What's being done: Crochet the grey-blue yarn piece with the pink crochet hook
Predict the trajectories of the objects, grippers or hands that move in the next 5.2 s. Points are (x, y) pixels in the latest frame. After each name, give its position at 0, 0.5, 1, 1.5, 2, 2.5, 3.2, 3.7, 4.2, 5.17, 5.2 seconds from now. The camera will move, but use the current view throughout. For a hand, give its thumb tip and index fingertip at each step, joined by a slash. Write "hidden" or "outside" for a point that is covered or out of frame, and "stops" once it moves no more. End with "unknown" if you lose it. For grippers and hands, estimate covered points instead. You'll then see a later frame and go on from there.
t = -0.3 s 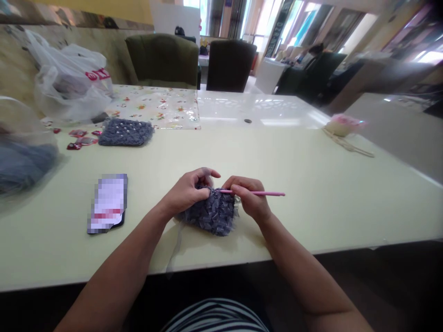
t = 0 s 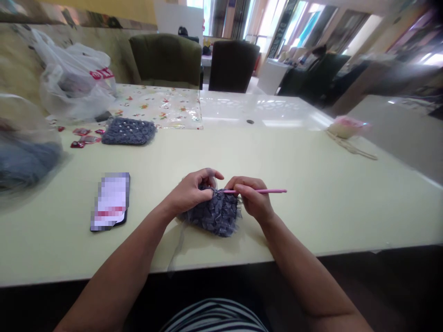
pink crochet hook: (253, 192) (248, 198) (243, 205) (234, 205) (235, 210) (247, 199) (252, 198) (241, 203) (248, 198) (251, 193) (252, 194)
grey-blue crochet piece in progress: (213, 213) (214, 212) (212, 210) (210, 208) (209, 210) (205, 211) (204, 217) (212, 219) (216, 207) (206, 212) (207, 212)
left hand: (211, 194)/(222, 184) (217, 193)/(226, 173) (224, 189)/(224, 172) (227, 189)/(219, 169) (217, 194)/(224, 177) (209, 193)/(219, 182) (210, 196)/(220, 187) (225, 196)/(222, 193) (214, 178)/(211, 190) (207, 190)/(216, 178) (207, 190)/(216, 178)
right hand: (235, 187)/(228, 193) (226, 188)/(232, 197) (222, 191)/(228, 199) (219, 188)/(225, 196) (216, 200)/(220, 198) (227, 191)/(225, 199) (231, 190)/(229, 201) (220, 194)/(217, 191) (229, 184)/(225, 187) (229, 189)/(224, 194) (229, 188)/(224, 194)

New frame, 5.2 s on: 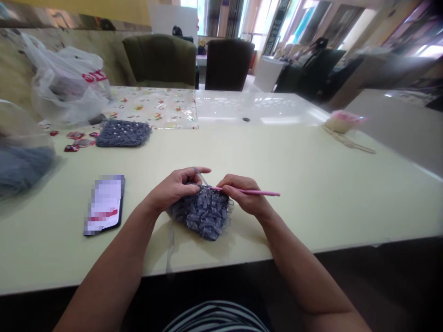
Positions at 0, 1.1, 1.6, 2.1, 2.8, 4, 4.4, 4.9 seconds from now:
pink crochet hook: (246, 192) (242, 188) (244, 192) (242, 196) (237, 196) (227, 207) (236, 208) (241, 201)
left hand: (201, 190)/(210, 177) (214, 195)/(218, 179) (208, 195)/(212, 191) (204, 190)/(212, 181) (213, 195)/(216, 171) (217, 189)/(215, 175) (210, 195)/(218, 175) (211, 194)/(219, 180)
right hand: (223, 187)/(219, 193) (224, 182)/(220, 187) (221, 190)/(219, 196) (219, 188)/(217, 194) (217, 189)/(220, 190) (214, 189)/(220, 199) (216, 200)/(215, 197) (221, 194)/(221, 195)

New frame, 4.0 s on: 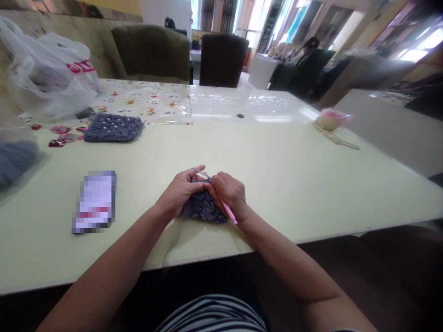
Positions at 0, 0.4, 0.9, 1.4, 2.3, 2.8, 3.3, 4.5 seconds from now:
pink crochet hook: (221, 200) (230, 201) (234, 194) (234, 190) (208, 188) (218, 189) (225, 177) (228, 177)
grey-blue crochet piece in progress: (204, 204) (201, 205) (203, 207) (206, 202) (188, 193) (191, 198) (192, 199) (197, 204)
left hand: (211, 183)/(209, 169) (204, 188)/(212, 169) (205, 188)/(213, 174) (210, 188)/(212, 177) (196, 174)/(198, 160) (191, 178)/(199, 161) (193, 178)/(200, 167) (194, 180)/(199, 171)
right hand: (208, 183)/(214, 193) (210, 194)/(209, 191) (215, 187)/(215, 189) (215, 184)/(218, 184) (197, 173)/(202, 179) (203, 181)/(205, 184) (210, 174)/(211, 183) (211, 176)/(205, 183)

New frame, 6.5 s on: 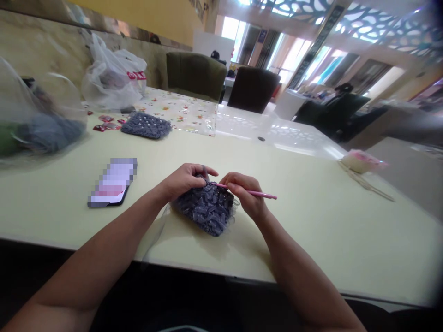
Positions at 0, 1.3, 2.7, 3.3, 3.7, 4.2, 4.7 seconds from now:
pink crochet hook: (244, 191) (246, 193) (222, 196) (238, 195) (239, 192) (240, 188) (237, 193)
left hand: (207, 185)/(217, 176) (204, 186)/(212, 185) (218, 185)/(220, 169) (202, 182)/(216, 171) (209, 187)/(220, 175) (212, 190)/(222, 179) (218, 181)/(225, 182)
right hand: (230, 185)/(224, 192) (230, 187)/(226, 194) (215, 182)/(218, 188) (224, 186)/(222, 192) (223, 183)/(222, 190) (223, 182)/(222, 188) (220, 184)/(214, 185)

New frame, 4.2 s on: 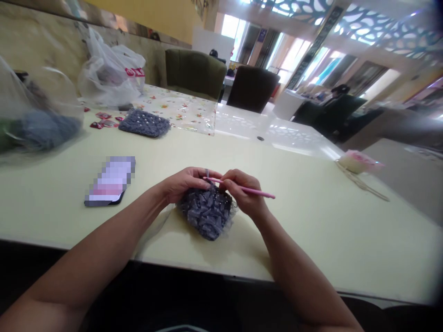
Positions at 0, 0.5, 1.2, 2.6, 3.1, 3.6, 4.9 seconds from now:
pink crochet hook: (240, 187) (237, 193) (241, 188) (223, 199) (233, 195) (241, 183) (234, 200)
grey-blue crochet piece in progress: (207, 210) (207, 209) (204, 204) (207, 201) (204, 199) (210, 201) (206, 201)
left hand: (212, 189)/(222, 178) (218, 180)/(225, 182) (209, 186)/(217, 177) (214, 181)/(216, 169) (209, 181)/(216, 168) (212, 181)/(217, 173) (212, 181)/(217, 161)

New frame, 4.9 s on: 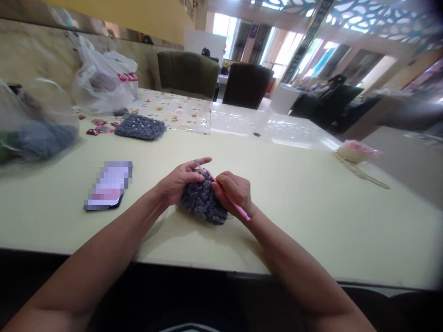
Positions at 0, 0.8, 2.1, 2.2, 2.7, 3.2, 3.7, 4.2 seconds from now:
pink crochet hook: (229, 196) (222, 199) (228, 192) (229, 191) (236, 182) (241, 182) (230, 193) (224, 196)
grey-blue crochet piece in progress: (203, 199) (202, 204) (206, 210) (207, 209) (206, 198) (203, 202) stops
left hand: (207, 180)/(212, 160) (208, 187)/(218, 165) (213, 187)/(219, 177) (215, 187)/(219, 180) (209, 177)/(216, 169) (203, 179)/(212, 166) (206, 178)/(214, 163) (208, 182)/(216, 167)
right hand: (214, 184)/(215, 186) (208, 189)/(211, 190) (212, 186)/(213, 187) (211, 185)/(208, 183) (222, 173)/(215, 176) (223, 179)/(214, 183) (212, 182)/(212, 187) (210, 188)/(210, 186)

